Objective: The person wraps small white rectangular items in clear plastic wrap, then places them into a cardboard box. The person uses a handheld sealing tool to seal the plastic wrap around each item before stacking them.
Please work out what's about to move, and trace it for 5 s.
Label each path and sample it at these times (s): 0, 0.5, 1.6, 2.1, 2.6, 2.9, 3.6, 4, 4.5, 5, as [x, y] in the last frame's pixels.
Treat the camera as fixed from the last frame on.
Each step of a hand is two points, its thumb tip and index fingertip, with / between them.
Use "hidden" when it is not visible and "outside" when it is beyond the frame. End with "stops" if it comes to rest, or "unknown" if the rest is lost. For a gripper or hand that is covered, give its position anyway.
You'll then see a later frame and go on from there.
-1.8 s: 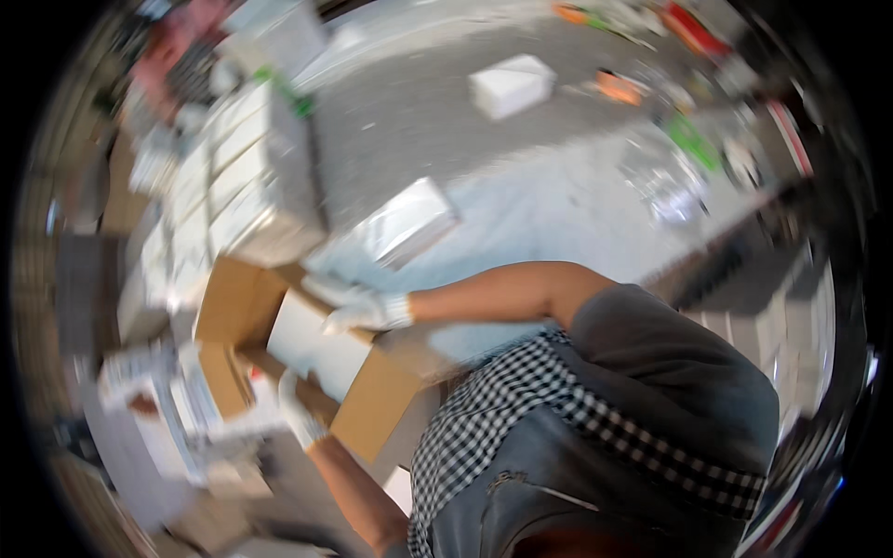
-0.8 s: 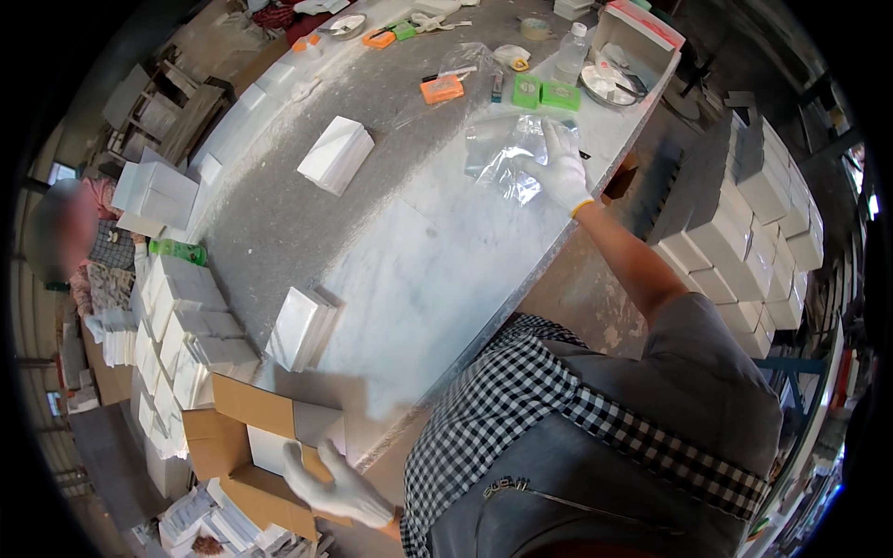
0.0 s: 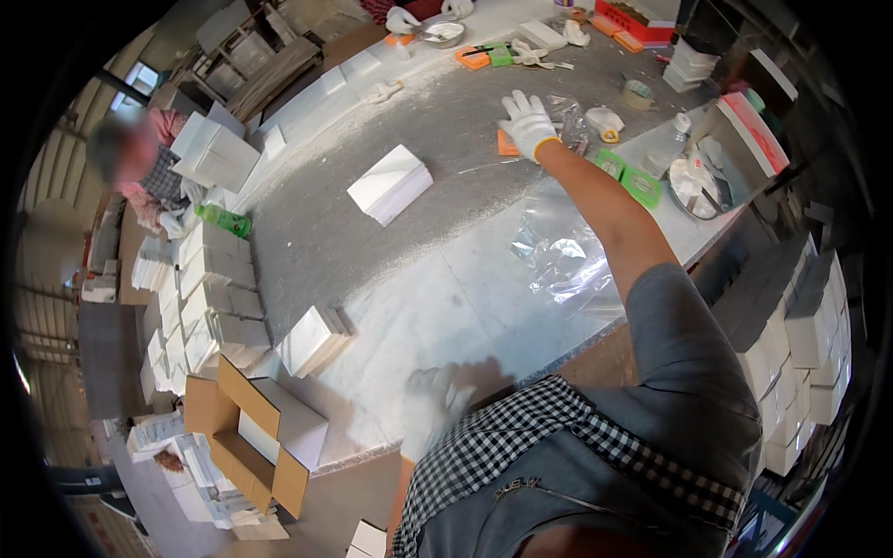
clear plastic wrap sheet: [558, 126] [500, 187] [393, 386] [462, 357] [461, 353] [475, 345] [441, 335] [439, 322] [437, 324] [439, 317]
white marble tile: [384, 179] [384, 179] [384, 179] [384, 179] [384, 179] [384, 179] [384, 179] [384, 179] [378, 185] [379, 241]
left hand: [471, 389]/[455, 369] [443, 336]/[395, 273] [321, 314]/[321, 308] [426, 265]/[424, 252] [454, 325]/[445, 311] [468, 324]/[449, 298] [448, 341]/[438, 326] [451, 332]/[432, 307] [451, 332]/[433, 306] [459, 341]/[450, 318]
right hand: [518, 134]/[504, 124] [484, 246]/[480, 242] [491, 424]/[498, 417] [517, 421]/[520, 418] [523, 397]/[535, 395] [544, 377]/[554, 368] [430, 276]/[420, 267] [415, 209]/[402, 188] [401, 186]/[371, 164] [403, 261]/[386, 217]

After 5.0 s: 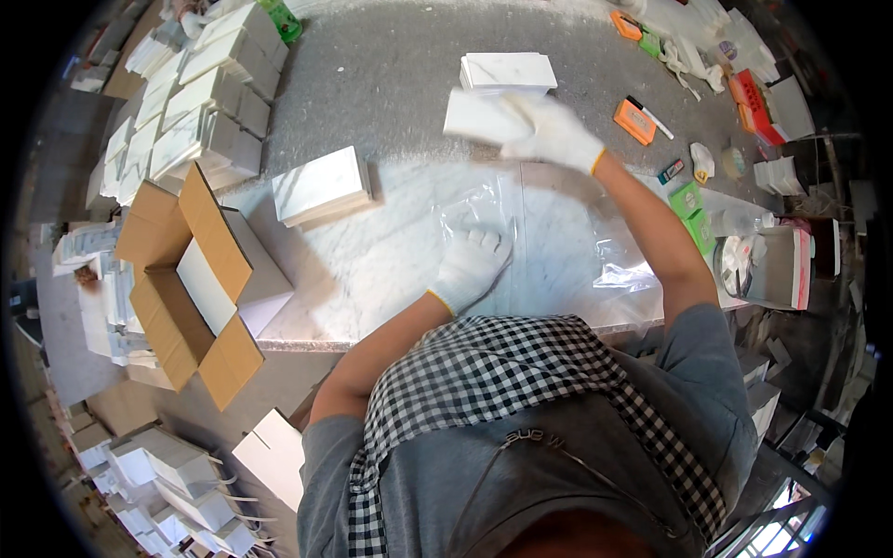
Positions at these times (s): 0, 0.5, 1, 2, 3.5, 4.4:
clear plastic wrap sheet: [498, 230] [500, 272] [487, 278] [480, 270] [501, 269] [505, 259]
white marble tile: [491, 117] [477, 220] stops
left hand: [502, 265]/[504, 237] [492, 282]/[491, 270] [464, 258]/[442, 204] [467, 251]/[469, 201] [500, 254]/[510, 222] [504, 258]/[512, 227]
right hand: [507, 153]/[507, 98] [489, 246]/[479, 195] [488, 245]/[479, 194] [504, 154]/[506, 152] [528, 121]/[525, 92] [519, 82]/[508, 48]

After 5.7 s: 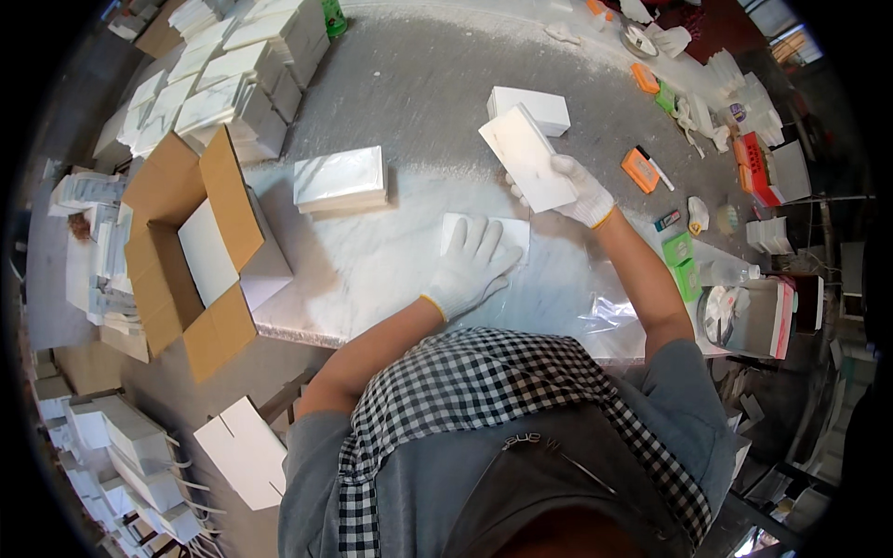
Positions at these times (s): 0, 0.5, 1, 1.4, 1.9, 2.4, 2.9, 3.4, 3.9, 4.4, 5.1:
clear plastic wrap sheet: [502, 290] [495, 295] [479, 296] [479, 296] [463, 299] [465, 328] [500, 187] [495, 179] [488, 180] [489, 192] [494, 195]
white marble tile: [527, 158] [490, 230] [488, 239] [505, 243] stops
left hand: [505, 281]/[517, 249] [487, 317]/[489, 293] [454, 261]/[429, 254] [447, 261]/[425, 252] [425, 279]/[423, 267] [456, 315]/[465, 259] [467, 212]/[469, 208] [461, 212]/[460, 214] [451, 203]/[447, 216] [456, 212]/[445, 220] [457, 210]/[448, 218]
right hand: [556, 158]/[508, 157] [498, 255]/[484, 207] [495, 263]/[480, 215] [526, 314]/[520, 296] [460, 375]/[470, 377] [487, 387]/[477, 381] [533, 122]/[505, 112] [515, 197]/[525, 197] [512, 203]/[514, 202] [520, 204]/[525, 197] [534, 123]/[531, 95]

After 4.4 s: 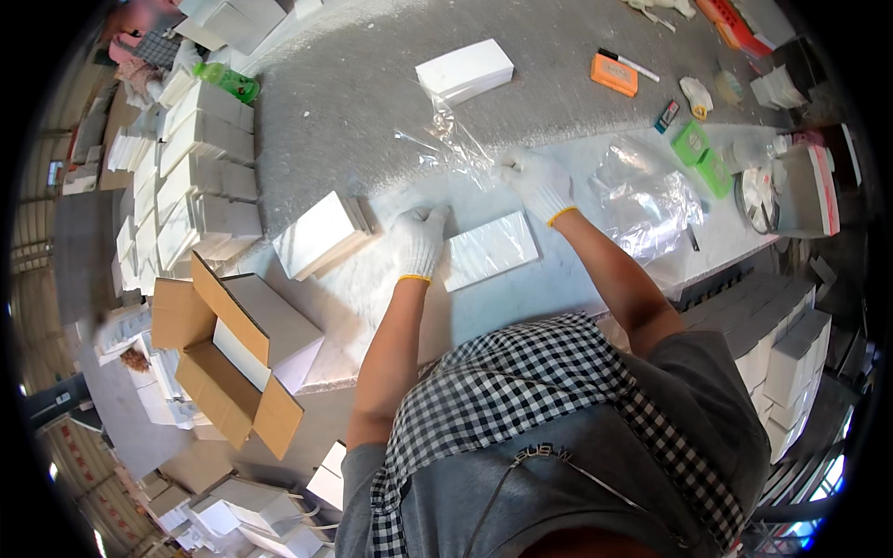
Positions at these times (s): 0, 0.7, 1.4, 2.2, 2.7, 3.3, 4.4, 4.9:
clear plastic wrap sheet: [465, 174] [471, 174] [467, 178] [465, 173] [448, 173] [499, 289] [506, 288] [506, 281]
white marble tile: [463, 66] [460, 65] [483, 254] stops
left hand: [442, 208]/[439, 218] [444, 205]/[442, 214] [444, 199]/[442, 213] [427, 167]/[427, 172] [412, 185]/[412, 178] [494, 332]/[497, 312] [518, 318]/[522, 294] [518, 320]/[525, 292]
right hand: [502, 170]/[506, 159] [479, 79]/[462, 52] [509, 263]/[478, 218] [466, 153]/[481, 133] [498, 145]/[480, 136] [543, 331]/[534, 324] [490, 88]/[451, 52] [483, 94]/[463, 52]

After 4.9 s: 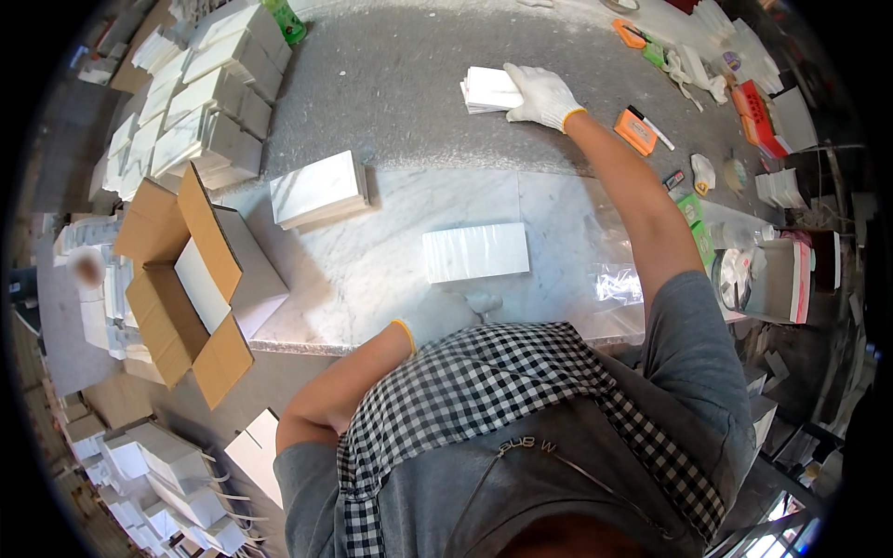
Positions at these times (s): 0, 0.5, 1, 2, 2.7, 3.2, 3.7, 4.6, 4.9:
clear plastic wrap sheet: [483, 289] [488, 294] [495, 309] [494, 305] [487, 295] [492, 298] [489, 327] [442, 327] [442, 327]
white marble tile: [505, 88] [487, 206] [474, 247] [512, 181] [550, 188] stops
orange block tool: [636, 131] [636, 131] [636, 131] [636, 131] [636, 131] [622, 123] [526, 224] [538, 241] [534, 217]
left hand: [485, 329]/[496, 305] [478, 325]/[496, 302] [483, 329]/[494, 305] [486, 319]/[495, 297] [475, 328]/[486, 308] [473, 326]/[481, 303] [478, 334]/[476, 325] [482, 281]/[465, 218] [482, 287]/[465, 220]
right hand: [512, 111]/[509, 68] [506, 237]/[487, 173] [496, 276]/[473, 217] [510, 212]/[524, 167] [589, 144]/[603, 119] [615, 135]/[632, 107] [524, 239]/[535, 193] [526, 261]/[547, 222] [520, 243]/[542, 201]

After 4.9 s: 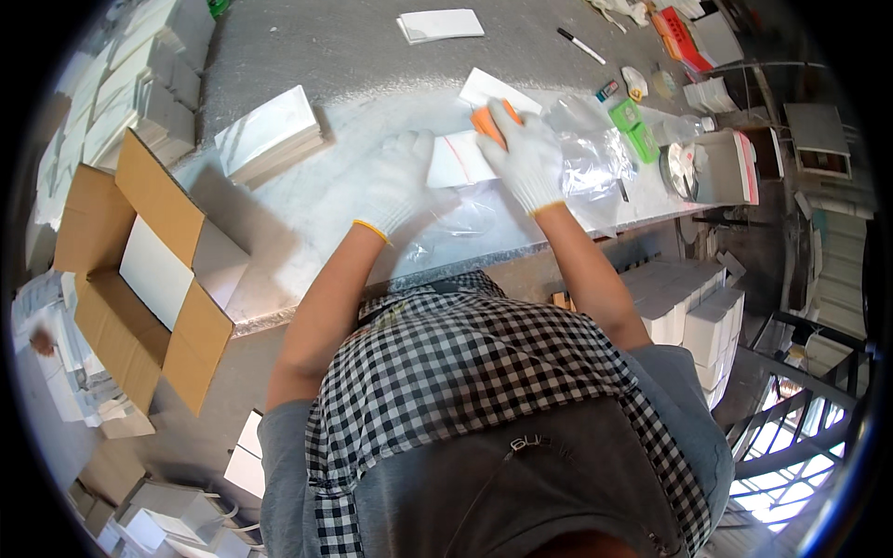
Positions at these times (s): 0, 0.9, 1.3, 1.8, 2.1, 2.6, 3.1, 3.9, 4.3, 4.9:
orange block tool: [495, 123] [468, 144] [453, 151] [466, 133] [471, 146] [467, 138] [484, 173] [488, 174] [484, 166] [484, 142]
right hand: [485, 151]/[499, 110] [462, 160]/[476, 124] [446, 161]/[456, 121] [456, 163]/[465, 125] [466, 169]/[471, 134] [459, 165]/[468, 127] [472, 189]/[477, 153] [473, 188]/[477, 153] [470, 185]/[474, 149] [475, 167]/[481, 131]

